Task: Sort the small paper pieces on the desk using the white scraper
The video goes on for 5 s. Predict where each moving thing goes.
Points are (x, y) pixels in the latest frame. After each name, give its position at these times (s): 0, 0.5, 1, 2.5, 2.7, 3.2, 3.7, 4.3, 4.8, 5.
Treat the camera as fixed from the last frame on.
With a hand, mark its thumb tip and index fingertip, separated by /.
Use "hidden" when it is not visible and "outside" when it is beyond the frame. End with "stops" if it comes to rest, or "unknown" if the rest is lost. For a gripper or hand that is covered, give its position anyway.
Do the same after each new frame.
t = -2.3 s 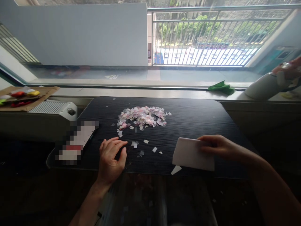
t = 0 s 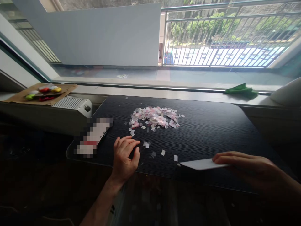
white plastic scraper: (205, 164) (192, 161) (217, 160) (205, 174) (211, 180) (231, 179) (231, 181) (230, 177) (225, 175) (216, 152)
small white paper square: (163, 153) (163, 153) (163, 153) (163, 153) (163, 153) (163, 153) (202, 181) (198, 179) (181, 143) (181, 143)
right hand: (226, 164)/(215, 162) (208, 162)/(198, 163) (227, 158)/(222, 151) (226, 173)/(216, 175) (229, 182)/(218, 182) (241, 176)/(235, 172) (238, 175)/(230, 174) (240, 170)/(230, 166) (232, 168)/(224, 166) (225, 152)/(220, 149)

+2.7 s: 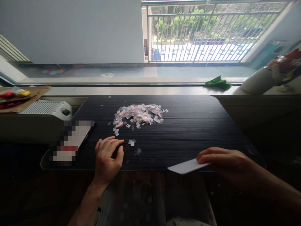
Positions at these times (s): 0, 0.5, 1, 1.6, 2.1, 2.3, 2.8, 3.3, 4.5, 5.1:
white plastic scraper: (190, 166) (208, 163) (208, 165) (208, 161) (204, 160) (195, 140) (183, 141) (191, 152) (196, 156) (193, 154)
small white paper square: (143, 139) (143, 139) (180, 168) (180, 167) (166, 137) (166, 137) (167, 156) (164, 158) (170, 168) (171, 161)
right hand: (203, 165)/(196, 167) (215, 158)/(212, 155) (212, 158)/(208, 158) (214, 153)/(208, 151) (208, 153)/(203, 152) (202, 139)/(199, 137) (188, 137)/(185, 137) (195, 147)/(191, 147) (199, 151)/(195, 151) (198, 150)/(194, 150)

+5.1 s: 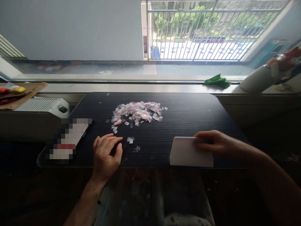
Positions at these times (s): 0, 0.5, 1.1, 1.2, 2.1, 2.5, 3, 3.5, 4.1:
white plastic scraper: (191, 152) (187, 141) (194, 154) (199, 157) (155, 138) (160, 141) (169, 138) (201, 145) (199, 153)
small white paper square: (130, 141) (130, 141) (130, 141) (130, 141) (130, 141) (140, 144) (149, 142) (180, 161) (181, 167)
left hand: (120, 144)/(123, 140) (119, 144)/(122, 140) (120, 144)/(123, 140) (120, 144)/(123, 140) (121, 152)/(128, 147) (125, 151)/(132, 146) (129, 152)/(136, 147) (120, 144)/(124, 140) (119, 145)/(122, 141)
right hand: (196, 147)/(193, 147) (194, 137)/(190, 136) (198, 149)/(195, 149) (204, 152)/(200, 152) (159, 136)/(155, 134) (164, 140)/(160, 137) (171, 135)/(168, 132) (209, 141)/(205, 142) (203, 149)/(199, 148)

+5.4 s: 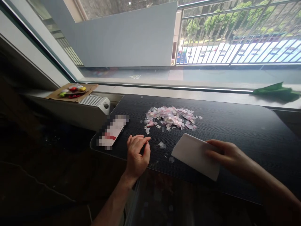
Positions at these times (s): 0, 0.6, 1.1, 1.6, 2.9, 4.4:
white plastic scraper: (197, 156) (192, 166) (179, 144) (185, 142) (178, 154) (175, 147)
left hand: (147, 143)/(151, 140) (147, 144)/(152, 141) (147, 143)/(152, 140) (148, 144)/(153, 141) (143, 156)/(149, 151) unknown
right hand: (203, 151)/(199, 150) (196, 158)/(193, 158) (186, 143)/(182, 139) (196, 144)/(190, 143) (189, 151)/(183, 153) (182, 141)/(179, 144)

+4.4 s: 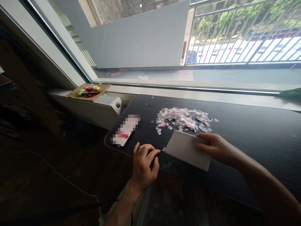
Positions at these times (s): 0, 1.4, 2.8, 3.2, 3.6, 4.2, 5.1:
white plastic scraper: (188, 150) (183, 141) (203, 154) (193, 163) (195, 168) (178, 131) (180, 135)
right hand: (195, 144)/(192, 147) (191, 139)/(188, 141) (210, 150)/(207, 151) (199, 158)/(195, 159) (201, 162)/(196, 163) (188, 130)/(181, 128) (192, 137)/(184, 135)

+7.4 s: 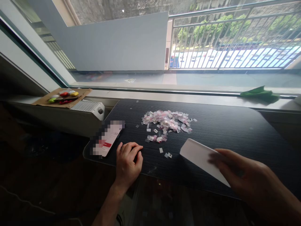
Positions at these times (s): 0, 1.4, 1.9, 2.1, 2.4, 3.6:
white plastic scraper: (205, 160) hidden hidden hidden (188, 147) (231, 154)

